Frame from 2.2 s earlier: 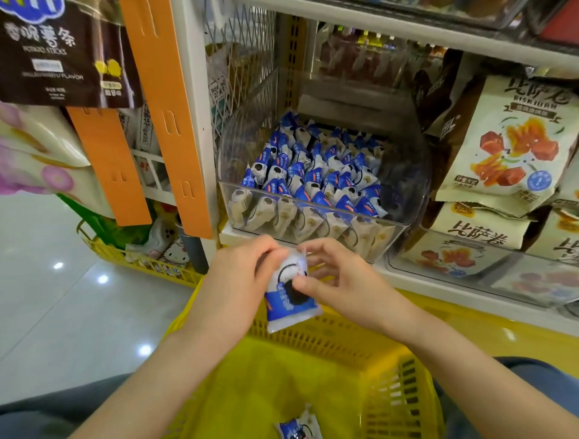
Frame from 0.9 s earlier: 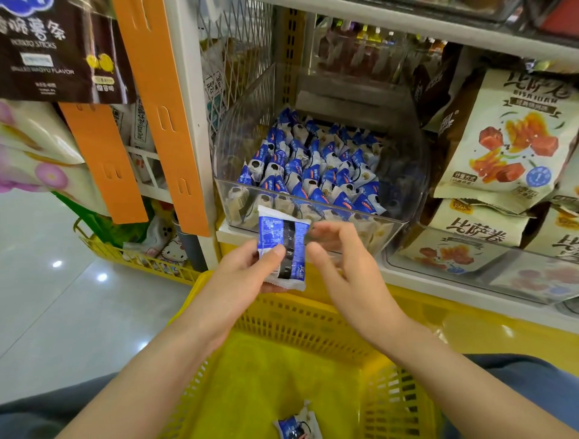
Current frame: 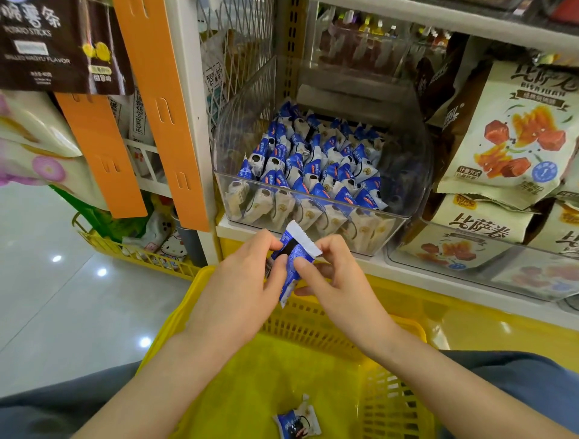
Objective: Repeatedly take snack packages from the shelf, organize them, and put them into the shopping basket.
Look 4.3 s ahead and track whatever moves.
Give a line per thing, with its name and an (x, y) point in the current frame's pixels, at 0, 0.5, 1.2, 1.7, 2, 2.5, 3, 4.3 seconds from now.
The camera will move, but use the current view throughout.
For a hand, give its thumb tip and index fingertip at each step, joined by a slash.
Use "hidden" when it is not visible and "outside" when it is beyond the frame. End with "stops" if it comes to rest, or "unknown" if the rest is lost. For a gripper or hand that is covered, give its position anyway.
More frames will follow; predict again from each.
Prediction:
blue and white Oreo packet: (292, 258) (290, 270) (289, 259) (276, 242) (281, 221) (222, 169) (217, 159) (252, 169)
left hand: (292, 253)/(289, 248) (281, 253)/(278, 263) (278, 260)/(284, 244) (273, 238)/(282, 231) (285, 232)/(289, 221) (227, 171)/(230, 165) (218, 161)/(222, 157) (255, 199)/(261, 178)
right hand: (292, 259)/(303, 256) (278, 281)/(283, 252) (282, 270)/(283, 237) (286, 260)/(288, 241) (297, 254)/(298, 231) (302, 119)/(295, 106) (314, 120)/(319, 126) (264, 170)/(257, 168)

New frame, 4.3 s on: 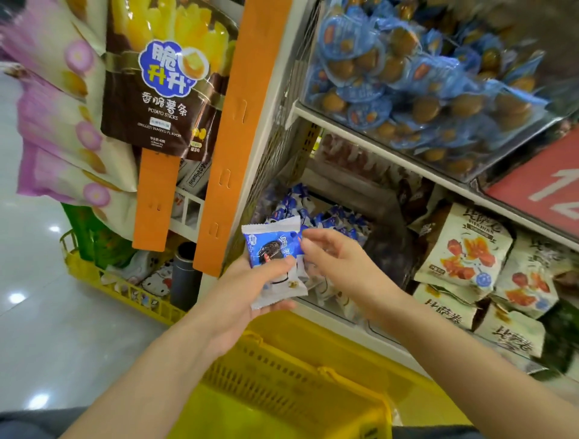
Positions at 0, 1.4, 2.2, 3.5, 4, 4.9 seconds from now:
blue and white Oreo packet: (273, 263) (269, 234) (294, 290) (309, 312) (312, 338) (310, 294)
left hand: (297, 261)/(297, 245) (281, 225)/(280, 213) (306, 305)/(304, 272) (313, 300)/(311, 300) (313, 300)/(310, 316) (299, 286)/(309, 279)
right hand: (299, 239)/(292, 236) (315, 200)/(313, 210) (305, 271)/(300, 280) (303, 312)/(309, 288) (313, 301)/(312, 306) (336, 288)/(335, 278)

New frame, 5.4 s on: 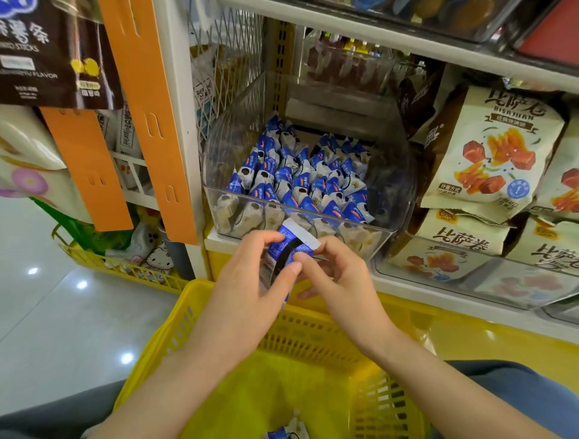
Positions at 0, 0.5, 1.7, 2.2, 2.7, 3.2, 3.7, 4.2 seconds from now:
blue and white Oreo packet: (289, 253) (285, 274) (230, 186) (225, 178) (220, 186) (228, 170) (264, 173) (321, 121)
blue and white Oreo packet: hidden hidden hidden hidden (315, 110) (233, 219) (235, 219) (232, 203)
left hand: (298, 261)/(291, 237) (271, 251)/(281, 249) (231, 179)/(230, 173) (225, 172)/(226, 165) (219, 176)/(222, 170) (235, 186)/(257, 184) (235, 184)/(241, 183) (226, 167)/(233, 172)
right hand: (294, 256)/(295, 259) (287, 256)/(289, 256) (312, 129)/(315, 130) (308, 143)/(318, 146) (309, 89)/(321, 85) (235, 189)/(234, 180) (269, 166)/(259, 179) (323, 113)/(330, 116)

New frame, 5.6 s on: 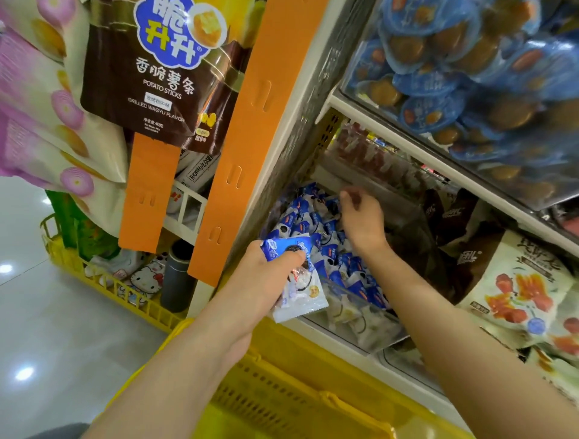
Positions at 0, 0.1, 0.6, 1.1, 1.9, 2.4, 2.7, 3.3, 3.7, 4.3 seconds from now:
blue and white Oreo packet: (295, 278) (295, 277) (320, 293) (321, 337) (325, 320) (344, 336) (333, 328) (325, 308) (297, 247) (300, 232)
left hand: (302, 250)/(296, 245) (307, 254)/(304, 245) (328, 280)/(326, 268) (328, 302)/(335, 308) (331, 317)/(331, 304) (318, 303)/(321, 323) (328, 322)/(325, 307) (325, 282)/(330, 284) (304, 248)/(299, 222) (300, 231)/(301, 215)
right hand: (344, 189)/(340, 187) (342, 196)/(331, 194) (331, 291)/(333, 277) (336, 310)/(334, 307) (323, 346)/(332, 308) (332, 342)/(336, 318) (341, 345)/(357, 298) (329, 330)/(334, 300) (360, 212)/(361, 207) (348, 223)/(354, 230)

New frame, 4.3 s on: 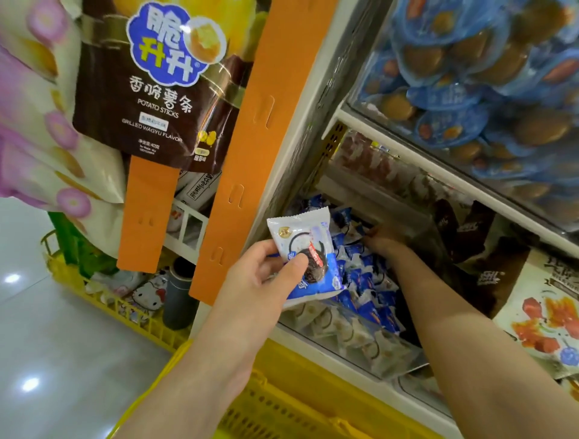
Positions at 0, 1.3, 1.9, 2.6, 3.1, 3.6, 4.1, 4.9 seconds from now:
blue and white Oreo packet: (308, 256) (286, 280) (360, 288) (373, 229) (361, 216) hidden hidden hidden
blue and white Oreo packet: hidden (359, 241) (332, 333) (283, 278) (295, 275) (301, 283) (297, 288) (334, 364)
left hand: (307, 255)/(308, 237) (285, 262)/(286, 257) (354, 317)/(355, 297) (298, 263)/(299, 251) (307, 261)/(308, 251) (312, 267)/(313, 258) (310, 272)/(306, 255) (347, 313)/(360, 321)
right hand: (356, 235)/(362, 242) (371, 240)/(356, 243) (336, 266)/(325, 279) (371, 226)/(374, 219) (359, 223)/(372, 215) (358, 230)/(358, 231) (361, 196)/(352, 201) (345, 323)/(345, 325)

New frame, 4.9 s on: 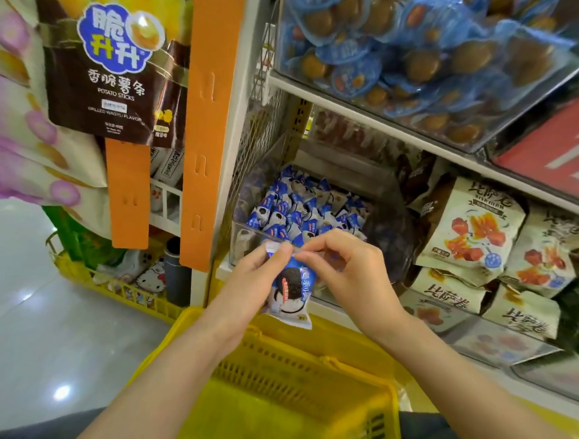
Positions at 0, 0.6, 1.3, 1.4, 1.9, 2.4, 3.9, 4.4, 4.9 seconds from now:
blue and white Oreo packet: (289, 285) (310, 245) (271, 216) (269, 211) (276, 208) (264, 219) (343, 194) hidden hidden
blue and white Oreo packet: hidden hidden hidden hidden hidden (331, 177) (265, 216) stops
left hand: (295, 242)/(310, 251) (311, 261)/(302, 233) (273, 216)/(265, 211) (271, 210)/(264, 207) (276, 209)/(269, 205) (267, 215)/(265, 209) (275, 204)/(274, 193) (274, 212)/(275, 201) (282, 227)/(275, 201)
right hand: (297, 254)/(297, 255) (329, 254)/(322, 241) (343, 180)/(343, 188) (345, 189)/(348, 194) (346, 201)/(354, 202) (337, 161)/(334, 171) (341, 194)/(347, 192) (333, 165)/(326, 177) (286, 222)/(280, 218)

